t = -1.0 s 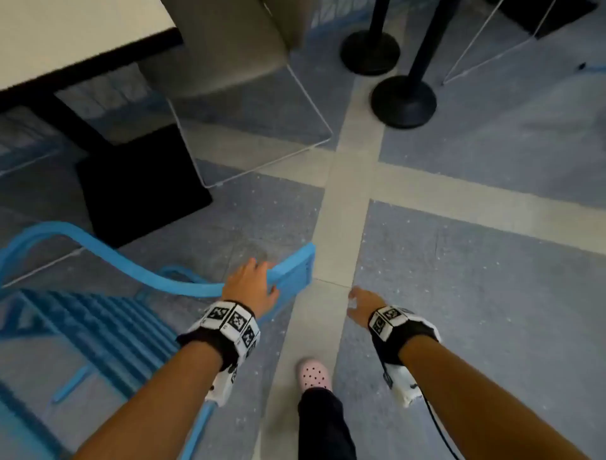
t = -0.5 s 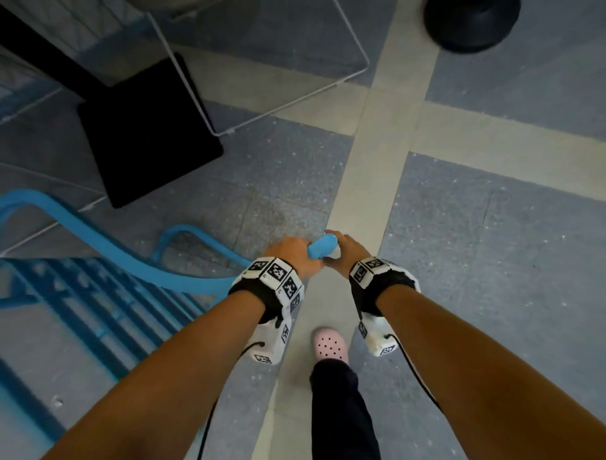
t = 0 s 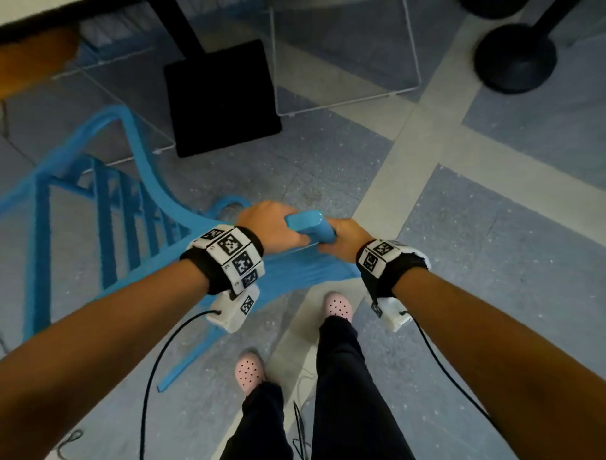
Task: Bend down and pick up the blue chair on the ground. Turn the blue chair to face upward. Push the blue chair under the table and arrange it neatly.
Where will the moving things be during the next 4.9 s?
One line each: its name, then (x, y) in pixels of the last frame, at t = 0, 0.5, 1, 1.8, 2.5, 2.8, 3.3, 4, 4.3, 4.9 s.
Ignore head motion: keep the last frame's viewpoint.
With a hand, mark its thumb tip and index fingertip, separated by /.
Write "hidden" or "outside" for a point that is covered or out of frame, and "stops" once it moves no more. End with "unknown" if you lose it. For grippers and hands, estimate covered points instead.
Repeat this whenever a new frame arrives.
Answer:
blue slatted chair: (175, 242) outside outside outside outside outside outside (49, 265) (42, 226) (59, 208)
left hand: (308, 238)/(298, 232) (33, 400)/(72, 342) outside outside outside outside outside outside (0, 339)/outside (17, 304)/outside
right hand: (318, 247)/(310, 227) (224, 337)/(232, 314) (13, 452)/(24, 421) outside (6, 436)/outside outside outside (187, 301)/(178, 304) (177, 267)/(168, 267) (194, 249)/(196, 240)

